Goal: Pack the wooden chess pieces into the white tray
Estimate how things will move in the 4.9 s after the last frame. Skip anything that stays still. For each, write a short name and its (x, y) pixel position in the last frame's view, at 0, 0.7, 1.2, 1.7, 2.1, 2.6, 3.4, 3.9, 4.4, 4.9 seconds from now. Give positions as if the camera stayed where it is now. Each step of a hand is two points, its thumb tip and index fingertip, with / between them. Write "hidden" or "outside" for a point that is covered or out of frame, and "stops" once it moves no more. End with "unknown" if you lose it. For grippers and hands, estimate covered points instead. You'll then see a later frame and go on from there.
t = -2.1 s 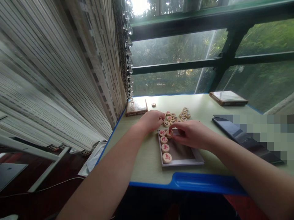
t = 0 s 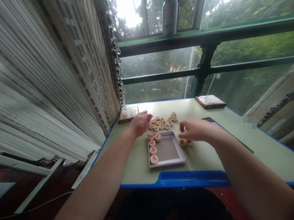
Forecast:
round wooden chess piece with red character: hidden (169, 139) (162, 148) (161, 148) (159, 146) stops
left hand: (151, 114)/(152, 122) (156, 119)/(154, 122) (151, 119)/(148, 125) (153, 120)/(149, 125) (152, 120)/(149, 124) (151, 120)/(149, 124) (151, 119)/(148, 124) (148, 124)/(152, 125) stops
right hand: (181, 134)/(182, 133) (170, 142)/(169, 139) (165, 149)/(164, 145) (164, 150)/(162, 147) (161, 149)/(163, 149) (160, 146)/(162, 147) (160, 146)/(163, 145) (162, 125)/(158, 124) (160, 124)/(157, 126) (161, 124)/(160, 130)

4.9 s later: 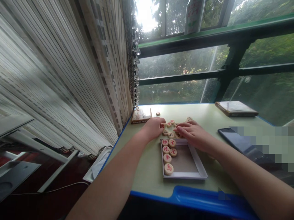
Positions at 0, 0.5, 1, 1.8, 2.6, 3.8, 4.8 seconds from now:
round wooden chess piece with red character: (163, 125) (171, 123) (177, 127) (181, 127) (175, 153) stops
left hand: (163, 127)/(167, 125) (176, 127)/(173, 118) (180, 133)/(178, 126) (180, 130)/(178, 125) (169, 121)/(166, 125) (172, 126)/(173, 124) (176, 124)/(173, 117)
right hand: (177, 129)/(174, 134) (180, 130)/(176, 122) (180, 133)/(174, 128) (180, 131)/(176, 125) (177, 153)/(172, 149) (186, 126)/(181, 126) (181, 129)/(178, 120)

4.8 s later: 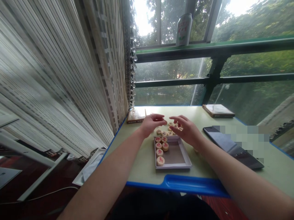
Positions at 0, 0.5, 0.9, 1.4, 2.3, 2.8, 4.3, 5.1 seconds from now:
round wooden chess piece with red character: hidden (168, 124) (170, 128) (174, 136) (171, 139) (172, 145) (169, 148) (169, 148)
left hand: (167, 123)/(165, 117) (168, 126)/(168, 120) (162, 121)/(163, 121) (162, 123)/(163, 123) (158, 124)/(155, 129) stops
right hand: (172, 127)/(169, 119) (170, 128)/(169, 125) (170, 132)/(170, 128) (176, 139)/(175, 137) (172, 141)/(173, 140) (173, 147)/(176, 146) (172, 152)/(172, 144) (171, 152)/(170, 136)

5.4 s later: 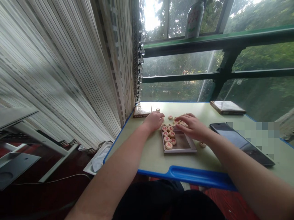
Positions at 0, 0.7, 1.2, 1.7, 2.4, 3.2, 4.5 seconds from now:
round wooden chess piece with red character: hidden hidden hidden hidden (180, 130) (180, 136) (173, 139)
right hand: (176, 125)/(174, 123) (179, 123)/(173, 125) (173, 121)/(174, 123) (169, 120)/(170, 120) (180, 131)/(179, 130) (185, 138)/(179, 137) (175, 142)/(173, 142)

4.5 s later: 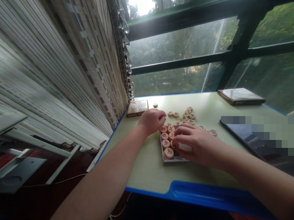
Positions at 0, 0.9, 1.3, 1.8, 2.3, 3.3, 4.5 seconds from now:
round wooden chess piece with red character: (155, 105) (155, 105) (155, 105) (155, 105) (155, 105) hidden (173, 92)
left hand: (163, 116)/(166, 118) (164, 118)/(167, 120) (164, 118)/(167, 119) (159, 115)/(164, 113) (159, 115)/(163, 116) (148, 115)/(154, 115) (150, 114)/(156, 115)
right hand: (177, 149)/(175, 148) (181, 151)/(177, 157) (179, 153)/(174, 158) (185, 137)/(179, 143) (180, 121)/(175, 125) (166, 114)/(164, 113) (169, 96)/(172, 96)

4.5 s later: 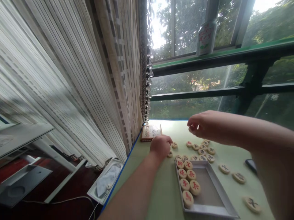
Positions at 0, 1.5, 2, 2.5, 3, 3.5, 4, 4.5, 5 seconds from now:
round wooden chess piece with red character: (193, 126) (213, 197) (211, 200) (204, 200) (201, 200) (202, 203) stops
left hand: (167, 142)/(173, 143) (173, 146)/(178, 148) (180, 152)/(185, 157) (181, 154)/(184, 159) (181, 154)/(184, 158) (182, 154)/(185, 158) (179, 151)/(182, 155) (176, 147)/(180, 150) (176, 147)/(180, 150)
right hand: (190, 131)/(193, 131) (218, 194)/(211, 190) (213, 198)/(210, 196) (208, 198)/(207, 195) (207, 203)/(203, 193) (207, 201)/(206, 190) (207, 163)/(201, 158) (209, 161)/(205, 163) (194, 143)/(189, 139)

